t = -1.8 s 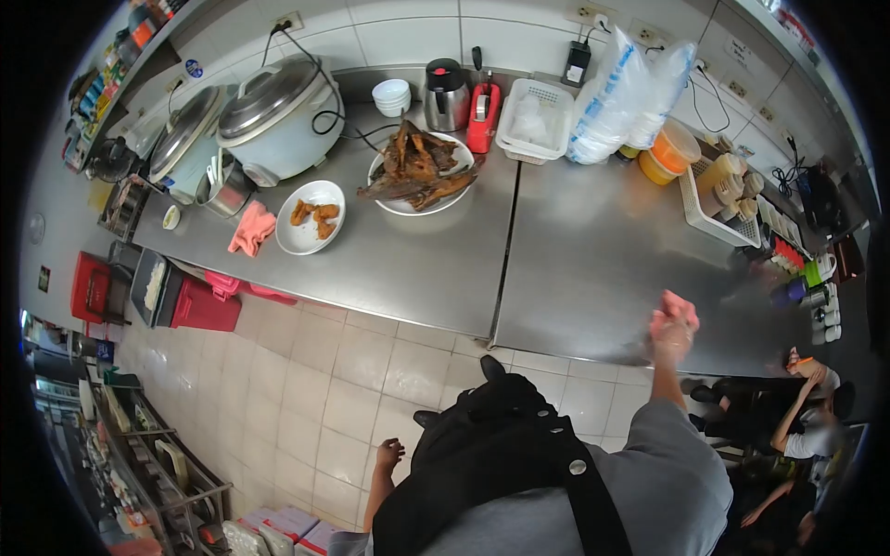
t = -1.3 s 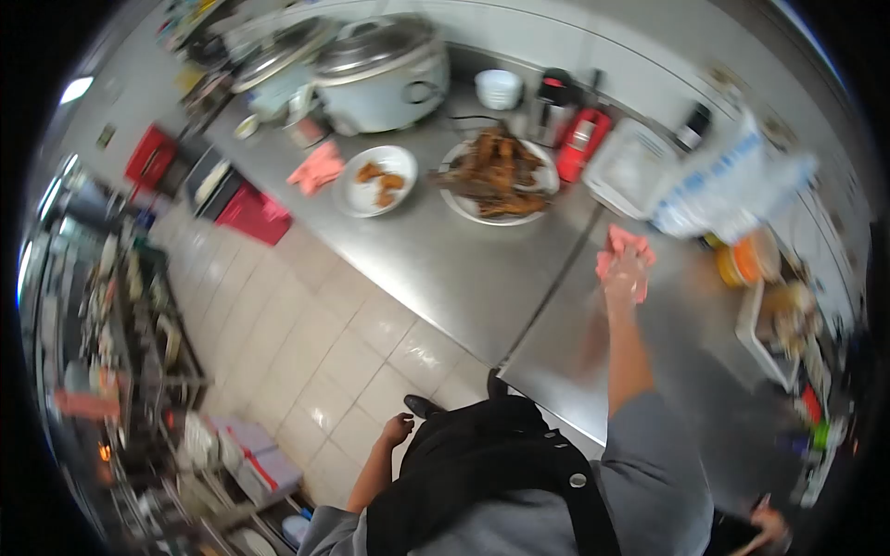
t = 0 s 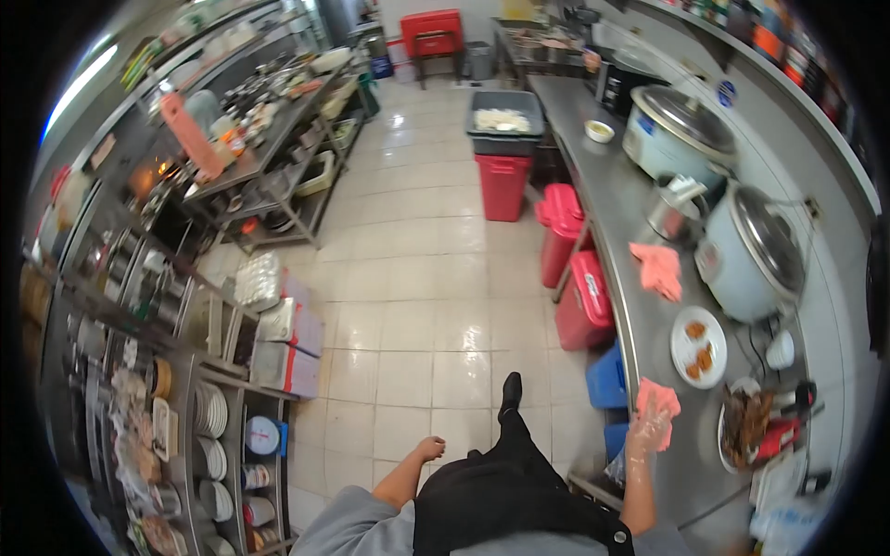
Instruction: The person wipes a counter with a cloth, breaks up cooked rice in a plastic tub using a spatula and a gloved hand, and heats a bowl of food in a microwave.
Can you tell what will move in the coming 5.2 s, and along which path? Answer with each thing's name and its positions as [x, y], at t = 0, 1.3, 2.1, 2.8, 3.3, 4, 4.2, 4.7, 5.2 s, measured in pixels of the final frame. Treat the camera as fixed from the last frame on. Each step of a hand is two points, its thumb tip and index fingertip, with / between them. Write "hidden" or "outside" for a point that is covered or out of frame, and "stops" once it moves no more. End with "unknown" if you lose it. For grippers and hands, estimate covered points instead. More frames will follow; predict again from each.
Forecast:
pink cleaning cloth: [656, 411] [619, 207] [631, 183] [631, 185] [631, 185] [631, 185] hidden hidden hidden
small white bowl of yellow food: [599, 132] [599, 132] [599, 132] [601, 128] [602, 109] stops
white plastic rice spatula: hidden [502, 127] [502, 127] [502, 127] [502, 127] [503, 132] [501, 117] [477, 103] [474, 97]
left hand: [445, 445]/[445, 443] [427, 290]/[427, 293] [464, 207]/[463, 212] [459, 152]/[459, 151] [474, 98]/[471, 92] [496, 139]/[498, 139] [492, 123]/[495, 119] [475, 107]/[473, 105] [470, 102]/[469, 99]
right hand: [636, 417]/[655, 393] [600, 193]/[612, 179] [616, 161]/[625, 157] [586, 114]/[604, 100] [577, 89]/[590, 78] [520, 101]/[520, 102] [515, 109]/[515, 112] [498, 123]/[493, 123] [508, 125]/[511, 129]

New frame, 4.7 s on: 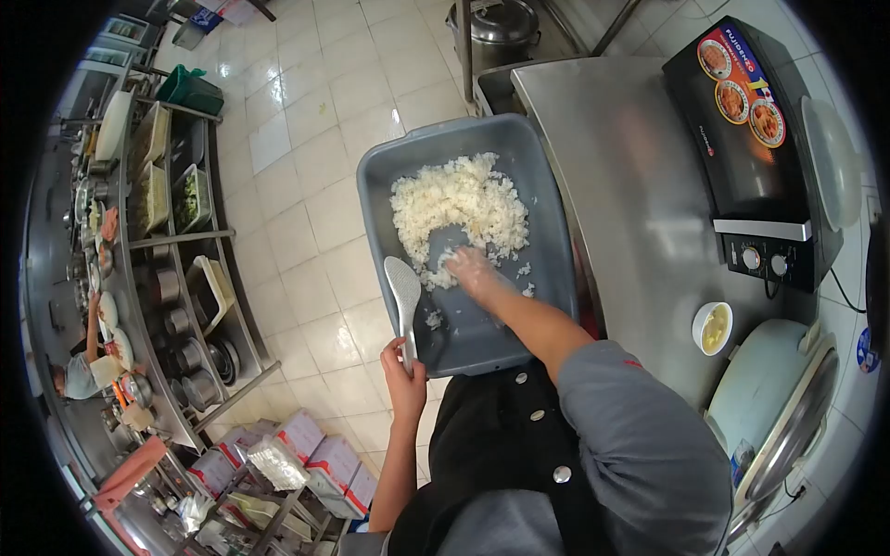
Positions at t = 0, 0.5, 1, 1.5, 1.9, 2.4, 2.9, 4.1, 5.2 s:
white plastic rice spatula: [405, 303] [389, 283] [404, 296] [424, 294] [415, 285] [404, 285] [399, 284] [419, 288] [431, 320]
pile of cooked white rice: [459, 211] [459, 211] [459, 208] [458, 210] [459, 212] [451, 216] [455, 238] [461, 233] [454, 240]
left hand: [416, 364]/[404, 343] [393, 342]/[384, 321] [402, 351]/[393, 332] [409, 351]/[401, 331] [412, 341]/[399, 326] [410, 343]/[395, 328] [406, 343]/[393, 328] [416, 346]/[400, 329] [422, 369]/[425, 348]
right hand: [463, 273]/[449, 264] [487, 269]/[494, 270] [471, 243]/[468, 237] [483, 252]/[481, 246] [479, 282]/[471, 280] [453, 183]/[459, 167] [465, 214]/[464, 219] [472, 273]/[462, 263] [468, 228]/[470, 222]

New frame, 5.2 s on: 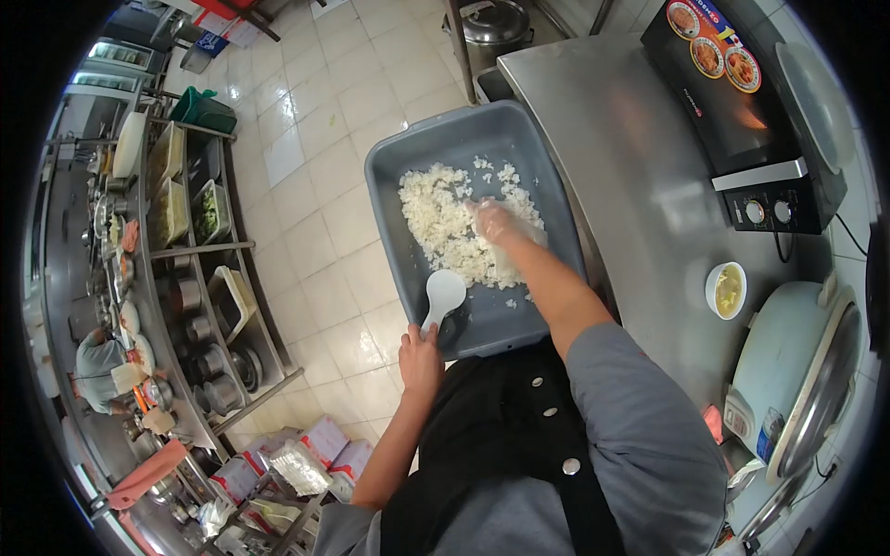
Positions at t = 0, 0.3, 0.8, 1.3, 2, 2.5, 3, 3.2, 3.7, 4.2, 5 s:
white plastic rice spatula: [441, 300] [437, 291] [430, 289] [420, 268] [417, 261] stops
left hand: [432, 347]/[434, 327] [419, 329]/[420, 309] [401, 320]/[388, 297] [389, 277]/[376, 276] [422, 315]/[388, 296] [427, 325]/[403, 300] [422, 306]/[398, 284] stops
right hand: [473, 212]/[476, 207] [488, 229]/[489, 232] [509, 263]/[507, 253] [512, 264]/[510, 255] [525, 273]/[529, 257] [503, 290]/[503, 275] [624, 323]/[634, 311] [615, 327]/[629, 315] [619, 322]/[626, 312] [546, 328]/[549, 326] [543, 324]/[548, 324]

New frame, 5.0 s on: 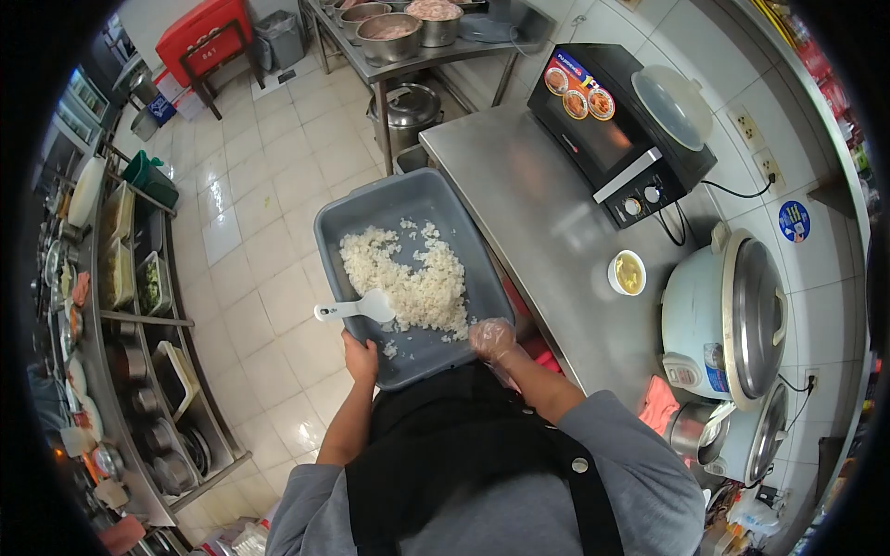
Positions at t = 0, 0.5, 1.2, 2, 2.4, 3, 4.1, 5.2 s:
right hand: [477, 338]/[482, 339] [477, 335]/[481, 336] [440, 306]/[427, 289] [445, 301]/[453, 305] [429, 320]/[424, 302] [425, 295]/[437, 293] [432, 302]/[436, 305] [423, 319]/[428, 317]

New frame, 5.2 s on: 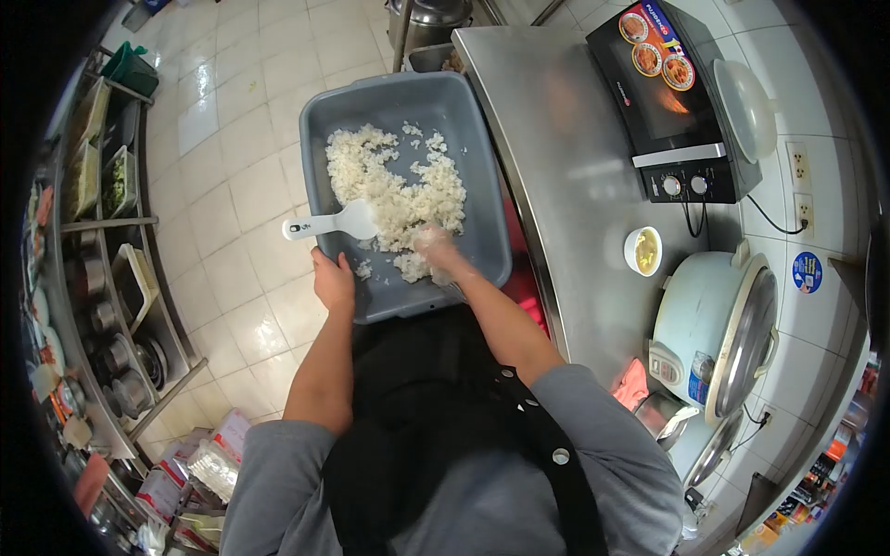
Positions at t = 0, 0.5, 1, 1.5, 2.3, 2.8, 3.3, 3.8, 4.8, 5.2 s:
right hand: [410, 243]/[417, 240] [411, 233]/[421, 240] [427, 211]/[429, 192] [436, 238]/[435, 226] [402, 245]/[392, 237] [423, 226]/[423, 214] [388, 236]/[377, 222] [409, 231]/[404, 233] [414, 249]/[427, 238] [431, 252]/[425, 236]

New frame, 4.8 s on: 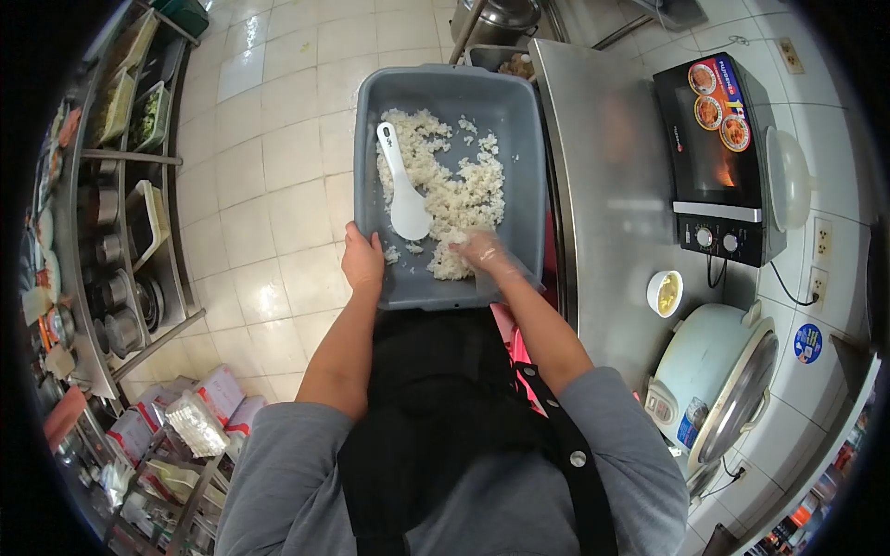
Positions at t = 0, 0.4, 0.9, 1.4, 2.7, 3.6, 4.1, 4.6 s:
pile of cooked white rice: [446, 192] [448, 193] [450, 195] [448, 196] [441, 201] [446, 211] stops
left hand: [374, 235]/[354, 227] [375, 235]/[356, 227] [375, 236]/[356, 229] [376, 236]/[356, 229] [375, 233]/[355, 225] [375, 234]/[356, 227] [374, 234]/[355, 227] [389, 232]/[400, 199]
right hand: [451, 246]/[463, 237] [466, 252]/[463, 235] [474, 231]/[478, 226] [458, 270]/[479, 241] [470, 181]/[474, 163] [450, 257]/[441, 239] [479, 197]/[490, 197] [460, 237]/[456, 228]

